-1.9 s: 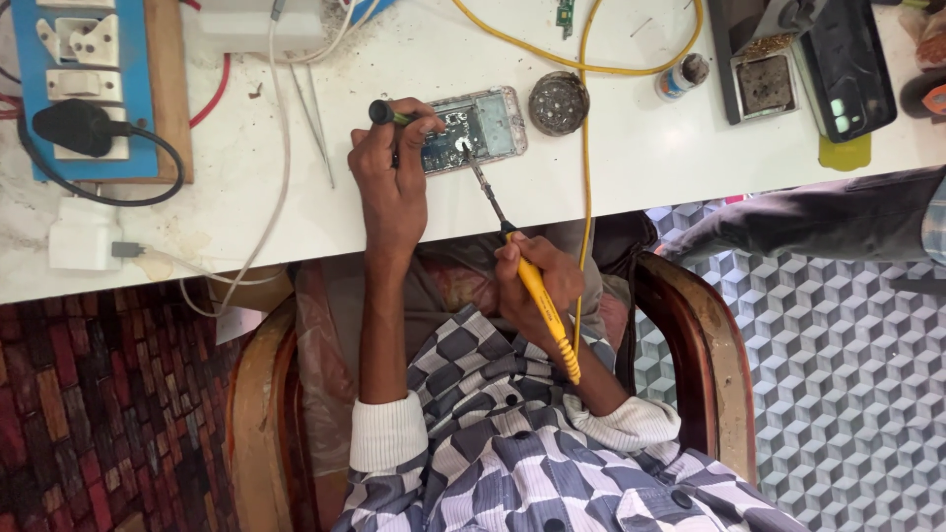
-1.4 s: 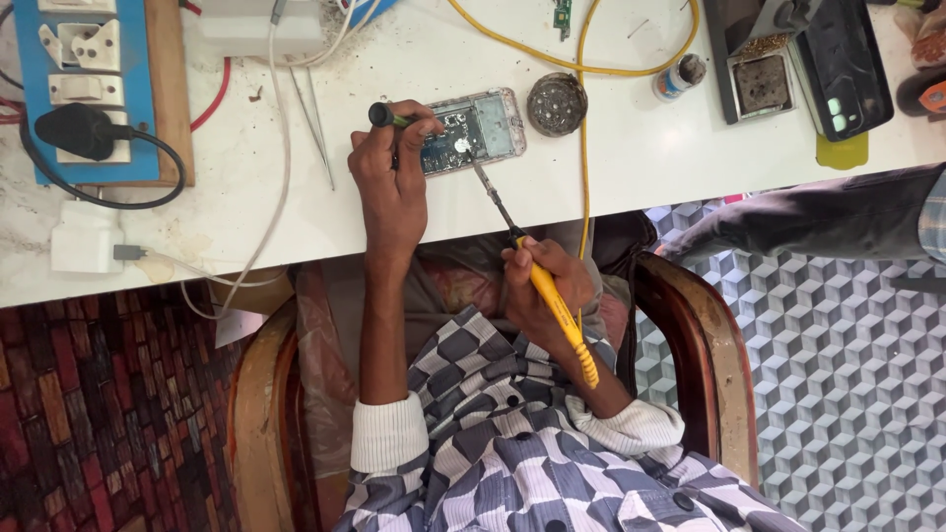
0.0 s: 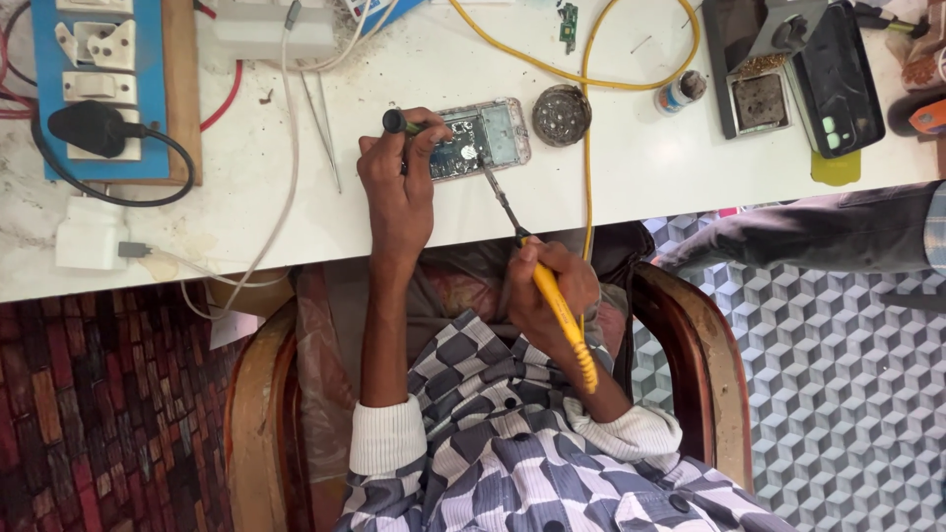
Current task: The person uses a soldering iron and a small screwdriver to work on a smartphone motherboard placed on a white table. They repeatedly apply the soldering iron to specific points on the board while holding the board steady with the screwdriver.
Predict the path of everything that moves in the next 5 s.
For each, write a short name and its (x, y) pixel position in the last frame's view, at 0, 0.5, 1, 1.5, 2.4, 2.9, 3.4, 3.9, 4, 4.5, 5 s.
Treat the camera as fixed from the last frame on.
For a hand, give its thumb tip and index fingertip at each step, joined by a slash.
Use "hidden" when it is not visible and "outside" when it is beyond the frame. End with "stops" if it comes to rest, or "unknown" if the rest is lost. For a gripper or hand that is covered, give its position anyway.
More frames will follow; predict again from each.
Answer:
yellow soldering iron: (542, 276) (630, 195) (641, 146) (631, 157) (623, 165) (609, 140) (587, 67) (598, 44) (599, 60) (592, 78) (608, 103)
small black and green screwdriver: (409, 127) (424, 122) (407, 103) (430, 110) (429, 114) (425, 109) (424, 108) (428, 103) (428, 104) (429, 106) (422, 111)
left hand: (432, 125)/(441, 128) (425, 131)/(447, 118) (412, 127)/(437, 102) (436, 117)/(455, 109) (441, 116)/(455, 115) (439, 111)/(453, 112) (435, 108)/(451, 106) (439, 109)/(455, 111) (437, 114)/(453, 108) (433, 109)/(448, 101) (430, 113)/(447, 112)
right hand: (526, 250)/(538, 254) (619, 191)/(625, 177) (668, 123)/(638, 136) (645, 134)/(618, 146) (629, 141)/(609, 158) (598, 112)/(592, 135) (562, 39)/(558, 68) (562, 28)/(573, 51) (570, 33)/(580, 67) (575, 43)/(582, 89) (625, 70)/(615, 105)

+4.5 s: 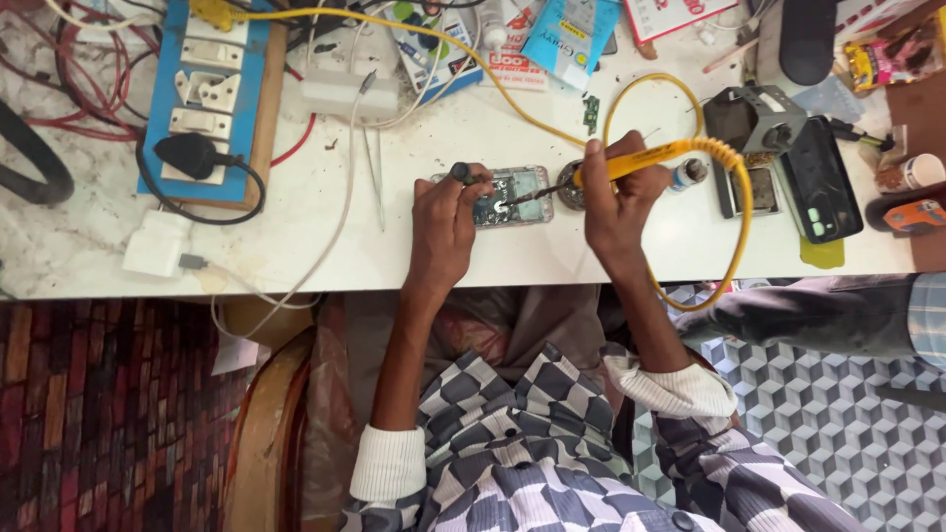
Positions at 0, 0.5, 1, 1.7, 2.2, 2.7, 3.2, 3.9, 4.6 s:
yellow soldering iron: (608, 168) (617, 190) (641, 211) (630, 220) (628, 215) (633, 212) (631, 208) stops
right hand: (596, 142)/(599, 176) (631, 166)/(623, 192) (672, 192)/(648, 208) (656, 199)/(640, 215) (649, 196)/(634, 216) (658, 192)/(640, 206) (652, 189)/(635, 202) stops

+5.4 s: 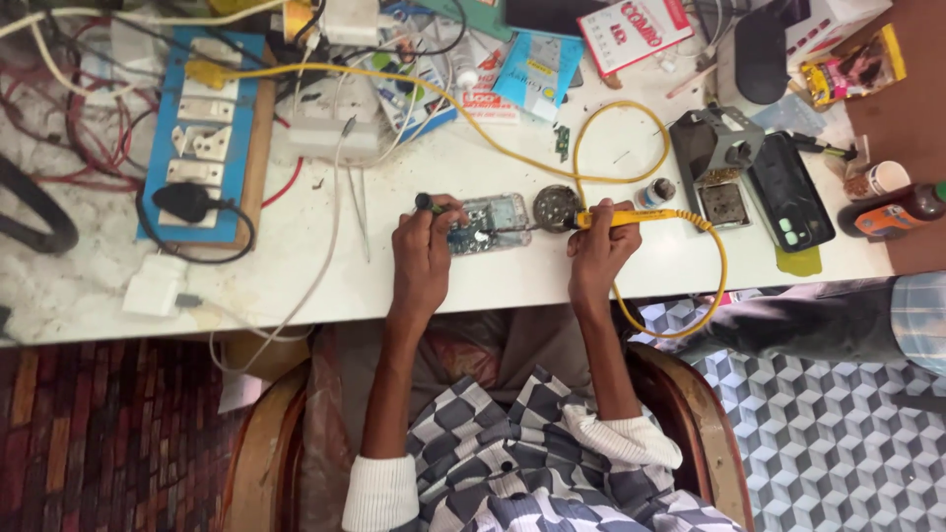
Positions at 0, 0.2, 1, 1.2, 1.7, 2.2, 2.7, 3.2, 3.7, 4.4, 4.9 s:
yellow soldering iron: (602, 219) (600, 220) (604, 219) (605, 217) (605, 221) (606, 224) (608, 226) (609, 232) (608, 242) (612, 243) (598, 234)
right hand: (609, 199)/(595, 217) (609, 200)/(594, 220) (613, 203)/(600, 218) (612, 199)/(598, 215) (615, 203)/(604, 215) (618, 205)/(605, 222) (623, 208)/(612, 228) (626, 213)/(613, 231) (627, 223)/(615, 241) (633, 225)/(616, 240) (613, 211)/(599, 230)

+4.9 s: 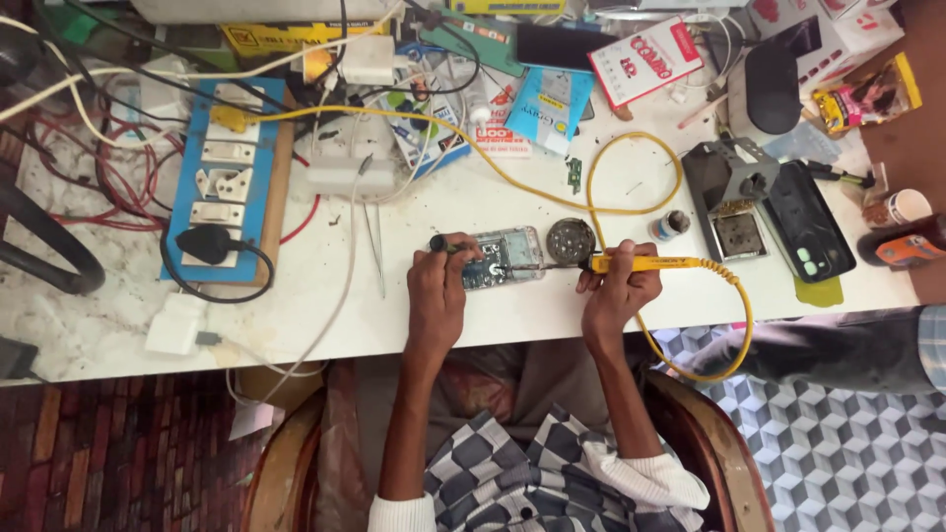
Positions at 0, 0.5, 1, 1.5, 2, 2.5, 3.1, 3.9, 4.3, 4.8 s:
yellow soldering iron: (615, 263) (633, 265) (641, 256) (622, 272) (618, 271) (618, 272) (625, 278) (620, 279) stops
right hand: (629, 241)/(615, 259) (657, 247)/(632, 261) (662, 246)/(630, 250) (640, 253)/(615, 268) (634, 254)/(611, 269) (634, 255)/(611, 269) (644, 263)/(621, 276) (641, 263)/(617, 276) stops

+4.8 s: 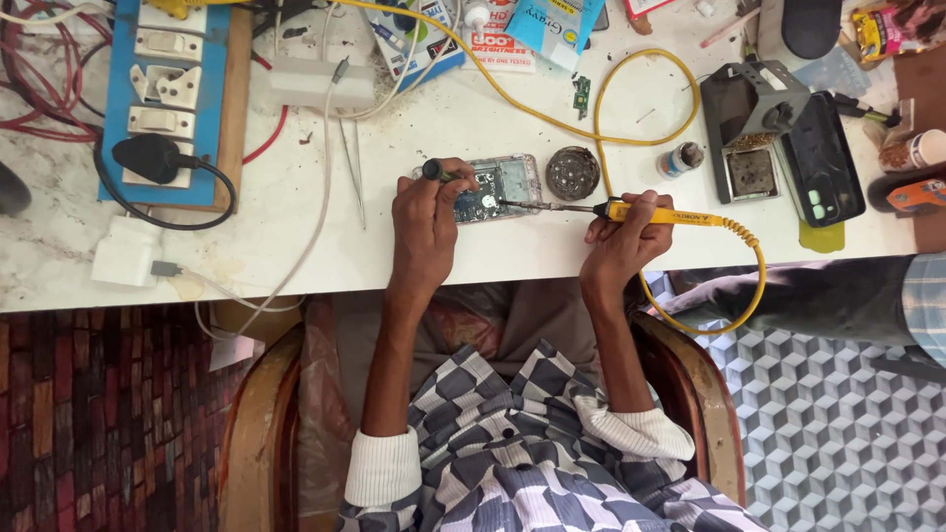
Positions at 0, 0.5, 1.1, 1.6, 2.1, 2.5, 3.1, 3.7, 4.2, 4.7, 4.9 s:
right hand: (655, 194)/(627, 207) (652, 202)/(627, 218) (651, 203)/(628, 222) (647, 205)/(623, 219) (652, 205)/(626, 219) (647, 207)/(622, 219) (651, 211)/(626, 221) (648, 203)/(621, 214) (644, 196)/(616, 206) (675, 200)/(637, 206) (675, 206)/(649, 205)

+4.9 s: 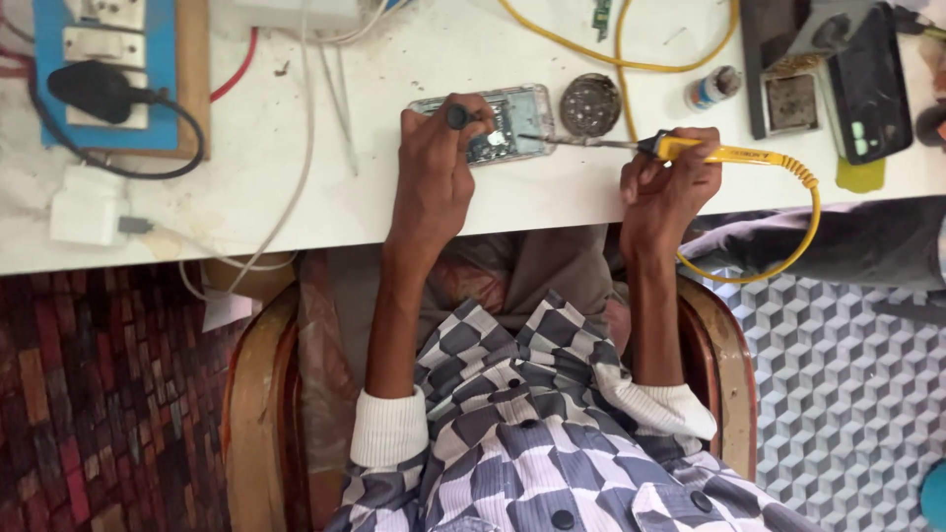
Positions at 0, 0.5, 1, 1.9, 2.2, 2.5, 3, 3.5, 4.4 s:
yellow soldering iron: (678, 148) (681, 152) (680, 144) (668, 152) (665, 153) (658, 160) (668, 149) (672, 144) (652, 137)
small black and green screwdriver: (469, 117) (452, 84) (467, 77) (445, 80) (443, 84) (446, 83) (435, 83) (443, 81) (444, 81)
left hand: (463, 127)/(479, 117) (446, 108)/(478, 68) (469, 99)/(494, 45) (464, 86)/(471, 66) (464, 87)/(472, 90) (463, 82)/(474, 92) (452, 81)/(462, 67) (463, 85)/(471, 75) (457, 82)/(471, 79)
right hand: (711, 141)/(679, 141) (716, 129)/(684, 145) (735, 122)/(683, 136) (694, 147)/(665, 142) (688, 143)/(664, 139) (679, 139)/(658, 156) (705, 123)/(665, 140) (710, 119)/(668, 136) (670, 107)/(646, 133)

